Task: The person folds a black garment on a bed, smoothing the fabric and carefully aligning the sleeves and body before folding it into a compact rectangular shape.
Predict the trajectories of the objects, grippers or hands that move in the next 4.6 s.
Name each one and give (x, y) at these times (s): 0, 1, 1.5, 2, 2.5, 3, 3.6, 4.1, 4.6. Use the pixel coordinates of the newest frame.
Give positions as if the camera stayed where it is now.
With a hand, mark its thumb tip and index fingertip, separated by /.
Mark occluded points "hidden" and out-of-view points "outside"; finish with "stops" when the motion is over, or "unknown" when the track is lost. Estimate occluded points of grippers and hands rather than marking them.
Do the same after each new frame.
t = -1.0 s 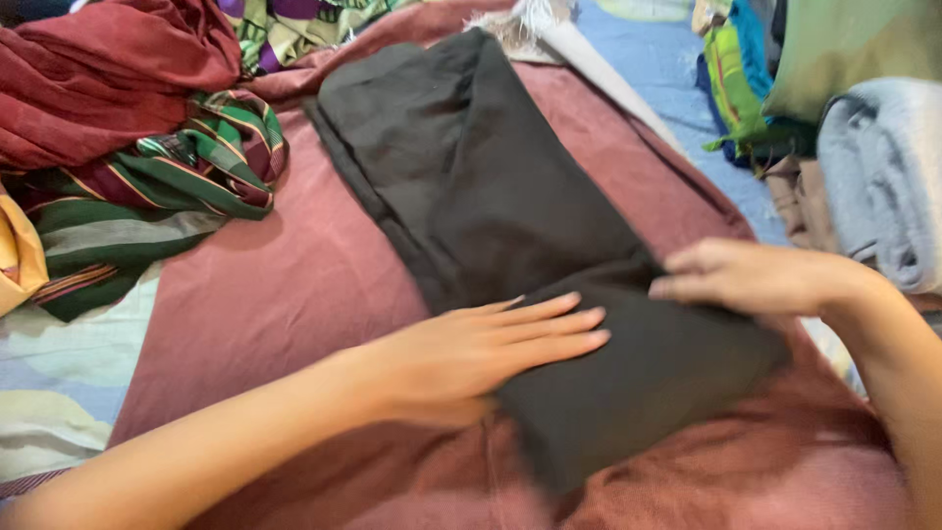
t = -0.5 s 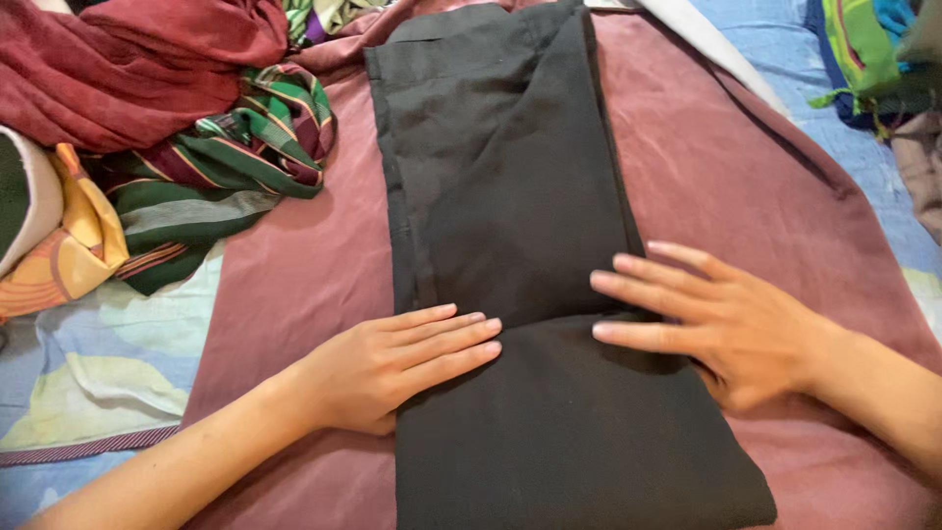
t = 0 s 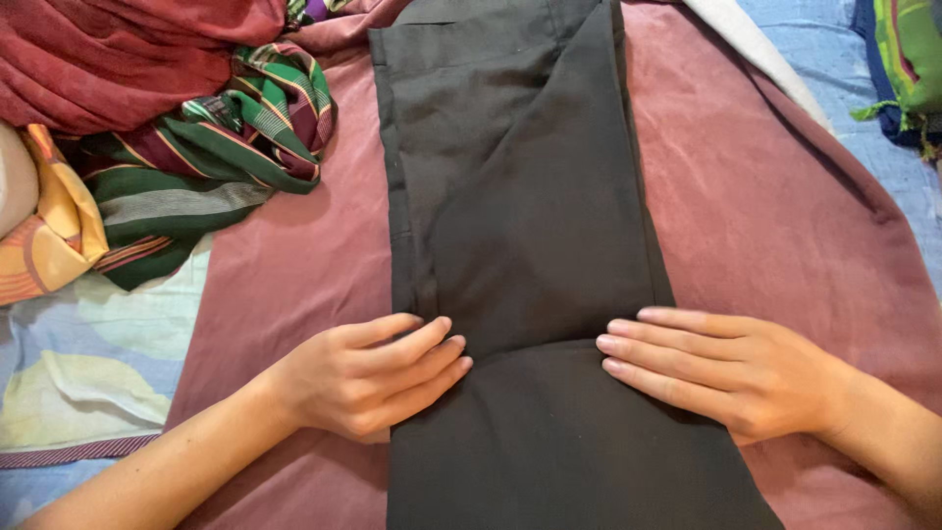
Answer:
black collared button-up shirt: (527, 272) (545, 232) (547, 217) (561, 104) (555, 111) (539, 152) (545, 151) (618, 145) (641, 187)
left hand: (426, 386)/(459, 359) (370, 295)/(439, 217) (439, 263)/(462, 216) (451, 104)/(442, 144) (434, 97)/(432, 85) (421, 145)/(446, 105) (465, 160)/(435, 104) (503, 115)/(497, 81) (575, 207)/(567, 146)
right hand: (684, 400)/(618, 351) (698, 265)/(711, 193) (669, 314)/(632, 210) (658, 93)/(663, 128) (646, 74)/(646, 40) (667, 130)/(672, 134) (621, 134)/(640, 154) (750, 125)/(726, 99) (793, 206)/(743, 196)

